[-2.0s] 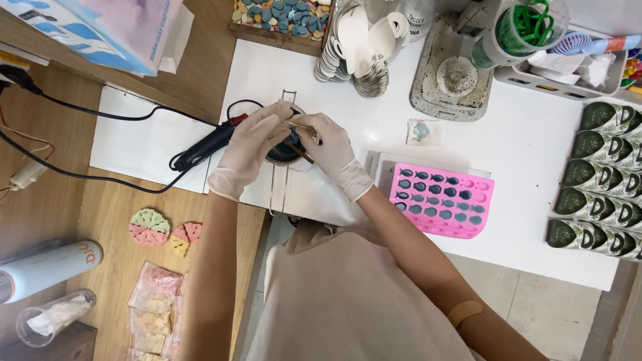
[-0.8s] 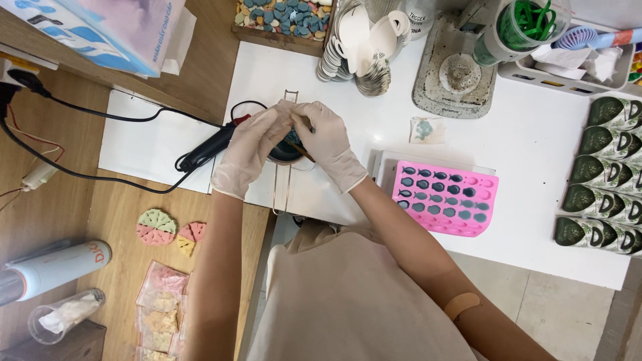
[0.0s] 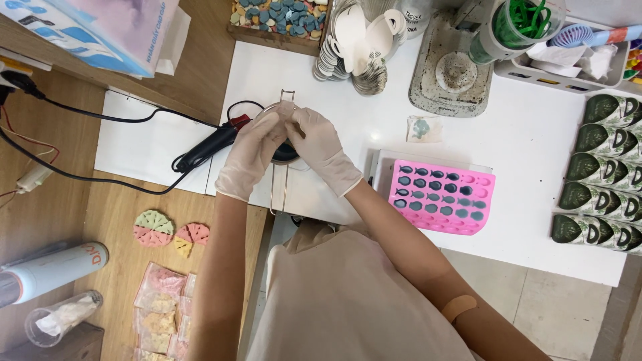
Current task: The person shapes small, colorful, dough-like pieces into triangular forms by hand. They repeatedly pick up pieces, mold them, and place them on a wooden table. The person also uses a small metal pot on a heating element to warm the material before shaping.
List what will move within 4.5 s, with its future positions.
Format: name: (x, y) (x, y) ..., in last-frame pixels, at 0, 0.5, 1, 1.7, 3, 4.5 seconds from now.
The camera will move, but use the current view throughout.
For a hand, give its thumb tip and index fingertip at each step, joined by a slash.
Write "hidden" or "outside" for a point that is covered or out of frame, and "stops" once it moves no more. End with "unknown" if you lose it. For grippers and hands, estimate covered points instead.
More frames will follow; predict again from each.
clear plastic wedge mold: (284, 113) (279, 112) (273, 118) (278, 125) (283, 128) (277, 127)
thin wooden scraping stick: (299, 129) (305, 133) (299, 136) (306, 120) (297, 128) (283, 135)
left hand: (271, 117)/(284, 109) (274, 109)/(271, 88) (270, 119)/(267, 100) (262, 117)/(277, 112) (274, 116)/(287, 122) (254, 114)/(267, 96)
right hand: (289, 126)/(292, 120) (295, 134)/(297, 124) (297, 141)/(299, 133) (308, 121)/(308, 111) (298, 140)/(294, 132) (290, 139)/(290, 131)

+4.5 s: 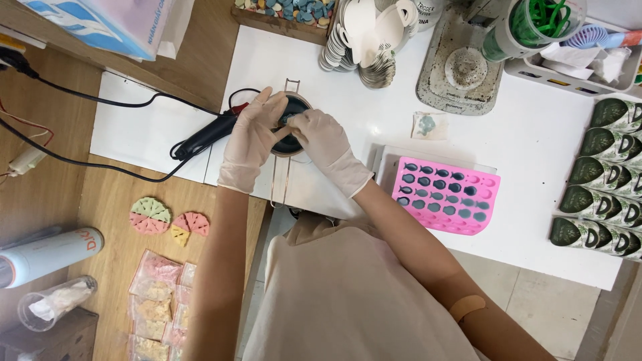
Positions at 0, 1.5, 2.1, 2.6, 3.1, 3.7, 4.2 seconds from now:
clear plastic wedge mold: (280, 120) (284, 114) (289, 111) (288, 109) (276, 114) (257, 124) (227, 227)
thin wooden scraping stick: (286, 128) (290, 118) hidden hidden (291, 124) (285, 127) (350, 163)
left hand: (256, 106)/(270, 88) (269, 121)/(287, 94) (277, 117)/(295, 99) (275, 113)/(294, 96) (256, 100)/(275, 99) (226, 116)/(251, 106) (229, 229)/(232, 212)
right hand: (293, 133)/(293, 125) (287, 133)/(288, 124) (292, 135)/(286, 122) (288, 130)/(290, 121) (290, 130)/(293, 119) (294, 127)/(292, 123) (350, 165)/(349, 162)

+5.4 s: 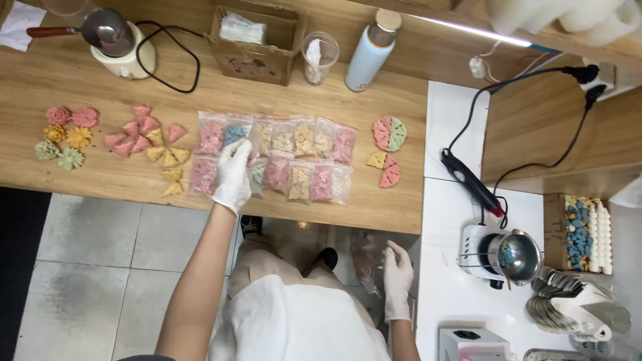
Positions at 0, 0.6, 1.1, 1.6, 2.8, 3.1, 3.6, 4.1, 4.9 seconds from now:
clear plastic wedge mold: (250, 150) (235, 165) (258, 110) outside outside outside outside hidden hidden
clear plastic wedge mold: (264, 108) (304, 95) (300, 101) outside outside outside outside hidden hidden
left hand: (246, 144)/(245, 141) (225, 170)/(227, 160) (245, 113)/(253, 103) outside outside outside outside outside (149, 125)/(150, 128)
right hand: (390, 250)/(390, 243) (303, 108)/(307, 85) (301, 113)/(311, 94) outside outside outside outside outside (122, 175)/(134, 163)

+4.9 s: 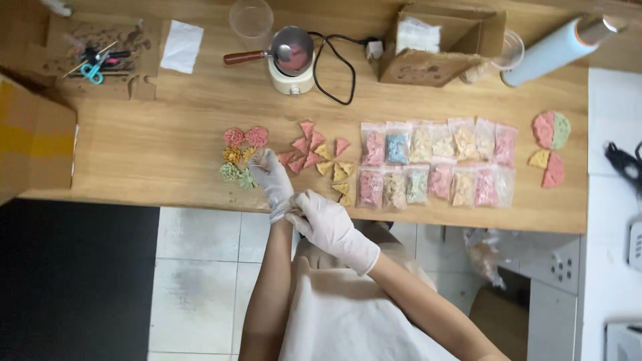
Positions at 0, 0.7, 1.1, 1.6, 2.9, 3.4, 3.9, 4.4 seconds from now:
yellow wax wedge: (341, 188) (341, 188) (334, 195) (325, 204) (483, 179) (501, 180) (514, 174) (514, 174)
yellow wax wedge: (346, 200) (346, 200) (346, 200) (304, 189) (522, 210) (536, 194) (517, 189) (513, 198)
left hand: (267, 151)/(260, 152) (323, 195)/(327, 178) (321, 194)/(330, 179) (302, 198)/(304, 189) (503, 218)/(501, 199) (514, 204)/(509, 188) (495, 180)/(493, 182) (493, 198)/(486, 195)
right hand: (290, 217)/(299, 205) (324, 236)/(330, 234) (324, 216)/(337, 194) (317, 213)/(329, 199) (475, 181)/(472, 182) (486, 184)/(478, 186) (505, 191)/(494, 188) (507, 198)/(504, 196)

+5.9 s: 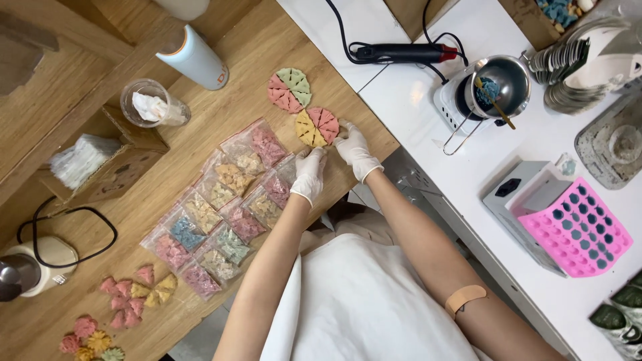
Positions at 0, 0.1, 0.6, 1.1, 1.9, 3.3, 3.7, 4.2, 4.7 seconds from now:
yellow wax wedge: (317, 141) (317, 143) (300, 144) stops
yellow wax wedge in clear mold: (169, 282) (169, 282) (169, 282) (169, 282) (166, 282) (210, 246) (199, 252) (181, 263) (186, 259)
left hand: (319, 147)/(309, 146) (319, 149)/(308, 149) (327, 165)/(323, 161) (213, 254)/(215, 246) (160, 302)/(133, 291) (202, 263)/(203, 259) (180, 275)/(181, 263) (149, 287)/(168, 275) (170, 301)/(153, 299)
right hand: (336, 139)/(340, 121) (335, 141)/(340, 122) (339, 140)/(350, 124) (277, 170)/(274, 155) (162, 289)/(154, 272) (203, 269)/(209, 266) (183, 281)/(179, 268) (164, 303)/(160, 275) (195, 268)/(186, 260)

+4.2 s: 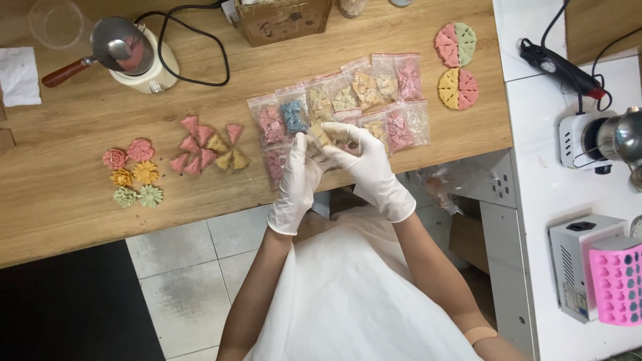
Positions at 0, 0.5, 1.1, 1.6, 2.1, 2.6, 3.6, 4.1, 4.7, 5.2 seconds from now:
yellow wax wedge in clear mold: (319, 135) (339, 132) (350, 149) (349, 157) (350, 159) (345, 146) (348, 144) (341, 141) stops
left hand: (296, 134)/(318, 134) (339, 149)/(332, 136) (351, 158)/(345, 148) (348, 169)/(344, 161) (347, 170)/(345, 163) (353, 162)/(341, 161) (331, 147)/(334, 142) (330, 145)/(335, 135) (335, 147)/(337, 140) (330, 139)/(334, 133)
right hand: (322, 151)/(324, 126) (360, 138)/(340, 131) (358, 141)/(345, 147) (359, 149)/(343, 156) (359, 149)/(344, 155) (361, 148)/(348, 144) (351, 159)/(356, 133) (355, 153)/(351, 138) (351, 156)/(350, 146) (341, 161)/(352, 127)

